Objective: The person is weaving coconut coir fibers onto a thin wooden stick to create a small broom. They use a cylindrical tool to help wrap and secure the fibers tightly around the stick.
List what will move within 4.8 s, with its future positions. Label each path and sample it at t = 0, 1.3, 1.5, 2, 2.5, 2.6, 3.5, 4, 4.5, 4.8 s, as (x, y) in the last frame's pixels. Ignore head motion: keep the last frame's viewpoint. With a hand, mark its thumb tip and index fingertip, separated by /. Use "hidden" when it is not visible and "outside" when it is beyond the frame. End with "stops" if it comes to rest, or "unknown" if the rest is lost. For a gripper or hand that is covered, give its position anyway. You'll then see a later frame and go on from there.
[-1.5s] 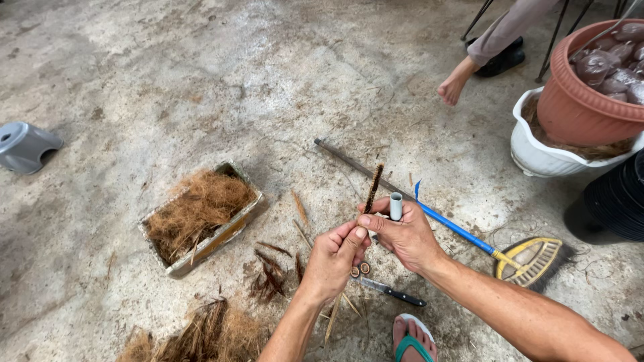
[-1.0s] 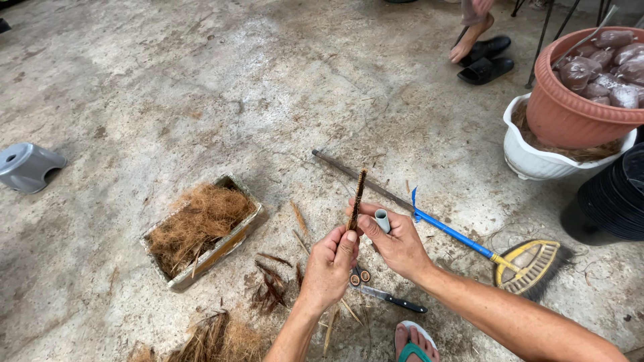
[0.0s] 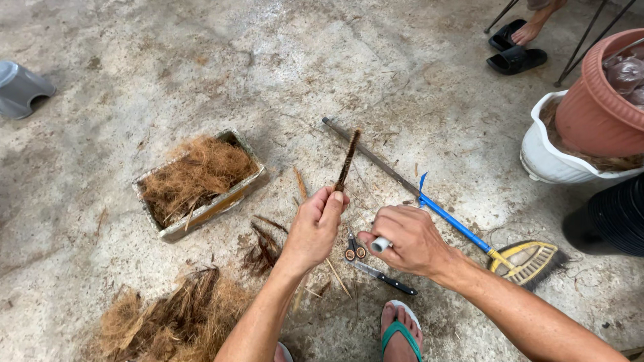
coir-wrapped wooden stick: (339, 187) (370, 220) (344, 207) (358, 209) (383, 239) (387, 243) (351, 204) (364, 214) (396, 243) (348, 202)
short grey plastic tube: (382, 242) (402, 202) (396, 214) (387, 248) (402, 230) (407, 221) (365, 253) (376, 271) (413, 192) (387, 220)
left hand: (339, 194)/(346, 205) (370, 230)/(373, 217) (352, 211)/(352, 199) (353, 219)/(353, 213) (369, 249)/(369, 244) (377, 250)/(376, 242) (351, 210)/(352, 212) (347, 225)/(355, 223) (388, 250)/(388, 249) (345, 209)/(341, 198)
right hand: (362, 238)/(383, 238) (388, 221)/(401, 222) (373, 223)/(392, 234) (386, 243)/(389, 234) (392, 242)/(396, 227) (388, 233)/(410, 228) (357, 253)/(371, 248) (382, 249)/(388, 248) (393, 216)/(418, 209) (371, 227)/(383, 240)

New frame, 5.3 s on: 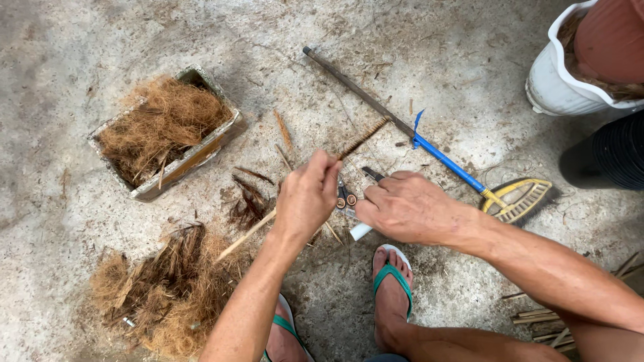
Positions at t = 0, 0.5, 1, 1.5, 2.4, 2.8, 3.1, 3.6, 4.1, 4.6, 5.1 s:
coir-wrapped wooden stick: (339, 158) (396, 208) (325, 165) (328, 157) (343, 163) (372, 170) (374, 168) (365, 174) (368, 170) stops
short grey plastic tube: (362, 229) (416, 146) (384, 143) (387, 160) (424, 202) (422, 163) (426, 171) (427, 160) (428, 156) (429, 153) (428, 159)
left hand: (336, 164)/(335, 170) (387, 218)/(383, 216) (307, 150)/(327, 149) (323, 152)/(319, 150) (337, 158)/(333, 161) (365, 176)/(361, 178) (368, 177)/(364, 180) (352, 165)/(363, 163) (367, 182)/(363, 171) (368, 179)/(369, 170) (357, 172)/(361, 173)
right hand: (374, 213)/(380, 211) (393, 171)/(428, 162) (361, 156)/(384, 162) (360, 175)/(390, 179) (382, 185)/(414, 196) (380, 172)/(378, 173) (380, 178)/(379, 175) (379, 165)/(379, 164) (382, 160)/(384, 154) (383, 157)/(385, 150) (382, 162)/(382, 157)

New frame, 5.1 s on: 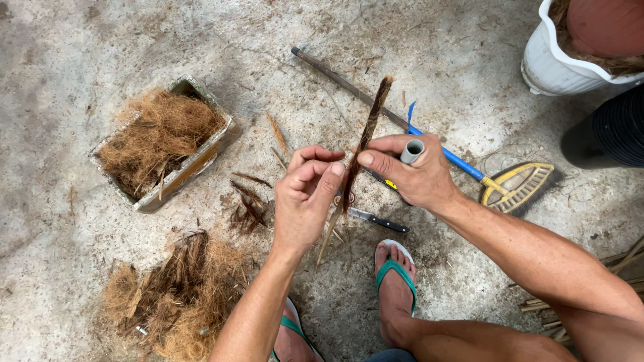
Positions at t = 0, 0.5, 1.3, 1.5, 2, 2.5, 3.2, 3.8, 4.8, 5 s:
coir-wrapped wooden stick: (354, 167) (356, 166) (355, 169) (352, 170) (346, 170) (350, 173) (324, 156) (353, 174) (389, 213) (382, 202)
short grey plastic tube: (412, 152) (409, 161) (408, 167) (407, 166) (405, 164) (408, 172) (381, 210) (382, 229) (408, 169) (395, 158)
left hand: (338, 171)/(344, 172) (351, 179)/(366, 166) (356, 186)/(365, 186) (357, 187)/(359, 192) (346, 183)/(355, 193) (346, 186)/(357, 199) (331, 164)/(333, 168) (354, 185)/(341, 184) (384, 230)/(373, 216) (379, 221)/(366, 213)
right hand: (365, 159)/(366, 153) (361, 169)/(362, 162) (361, 175)/(360, 169) (359, 176)/(360, 171) (364, 170)/(359, 167) (368, 185)/(363, 171) (355, 195)/(384, 205) (388, 212)/(389, 205) (386, 193)/(414, 183) (379, 189)/(402, 182)

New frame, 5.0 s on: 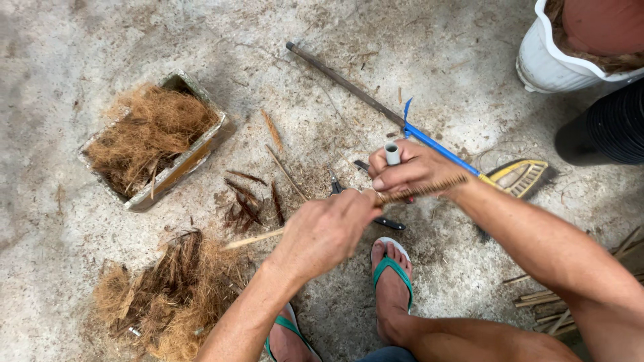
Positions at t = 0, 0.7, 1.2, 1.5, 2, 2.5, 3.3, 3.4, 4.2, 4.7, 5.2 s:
coir-wrapped wooden stick: (379, 199) (322, 155) (366, 184) (385, 204) (328, 158) (319, 169) (322, 168) (325, 166) (368, 193) (365, 188) (334, 173)
short grey plastic tube: (392, 155) (359, 228) (382, 221) (402, 153) (383, 163) (384, 176) (378, 213) (374, 221) (389, 202) (393, 155) (391, 176)
left hand: (377, 217)/(363, 210) (325, 164)/(315, 156) (355, 192)/(349, 187) (382, 220)/(371, 204) (329, 170)/(341, 176) (307, 157)/(332, 171) (331, 172)/(333, 166) (336, 170)/(336, 162) (356, 203)/(355, 193) (369, 200)/(372, 189) (328, 165)/(350, 172)
right hand: (376, 186)/(399, 178) (341, 233)/(369, 220) (376, 199)/(388, 196) (379, 174)/(410, 165) (363, 176)/(385, 183) (359, 186)/(382, 193) (358, 201)/(387, 202) (358, 206)/(380, 205) (377, 197)/(388, 194) (373, 177)/(398, 177) (361, 187)/(389, 193)

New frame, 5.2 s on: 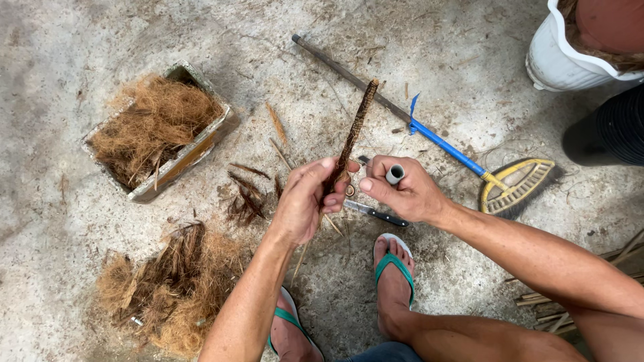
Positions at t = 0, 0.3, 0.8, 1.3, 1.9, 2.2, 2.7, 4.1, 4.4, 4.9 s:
coir-wrapped wooden stick: (337, 171) (345, 163) (350, 164) (355, 174) (367, 172) (365, 172) (361, 174) (356, 167) (355, 166) (350, 166)
short grey plastic tube: (394, 175) (396, 191) (409, 161) (409, 168) (423, 157) (423, 158) (417, 162) (405, 162) (402, 157) (404, 150)
left hand: (330, 163)/(352, 170) (344, 166)/(360, 171) (355, 173)/(354, 159) (363, 184)/(351, 176) (361, 187)/(374, 170) (367, 188)/(378, 173) (366, 187)/(377, 173) (357, 184)/(357, 148) (352, 178)/(356, 149) (349, 179)/(364, 186)
right hand: (364, 185)/(392, 192) (363, 182)/(386, 185) (374, 166)/(373, 155) (367, 173)/(358, 161) (380, 161)/(368, 157) (379, 162)/(369, 158) (374, 168)/(364, 161) (364, 166)/(360, 158) (361, 161)/(354, 154) (371, 157)/(356, 155)

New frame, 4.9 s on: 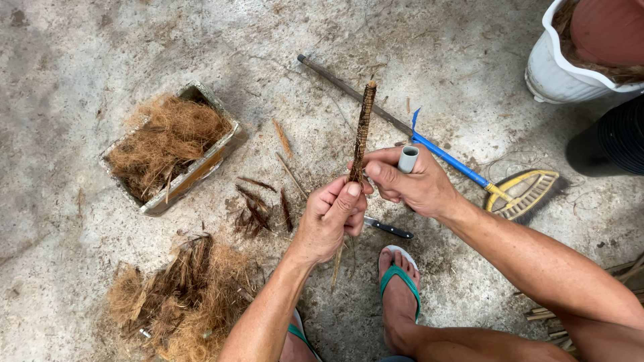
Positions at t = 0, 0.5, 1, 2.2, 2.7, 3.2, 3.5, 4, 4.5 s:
coir-wrapped wooden stick: (355, 175) (361, 179) (357, 176) (326, 161) (335, 166) (371, 196) (383, 212) (365, 186) (351, 173)
short grey plastic tube: (408, 160) (408, 178) (410, 170) (375, 224) (368, 238) (394, 219) (405, 172) (397, 164) (392, 170)
left hand: (354, 187)/(369, 194) (340, 191)/(369, 188) (353, 187)/(368, 198) (333, 167)/(337, 176) (337, 172)/(329, 167) (360, 202)/(357, 189) (372, 222)/(372, 207) (368, 193)/(369, 183) (350, 181)/(359, 182)
right hand: (375, 166)/(361, 165) (369, 184)/(365, 180) (376, 171)/(363, 168) (361, 210)/(387, 217) (360, 222)/(376, 218) (377, 194)/(387, 199) (382, 193)/(409, 183) (378, 184)/(388, 193) (370, 179)/(386, 190)

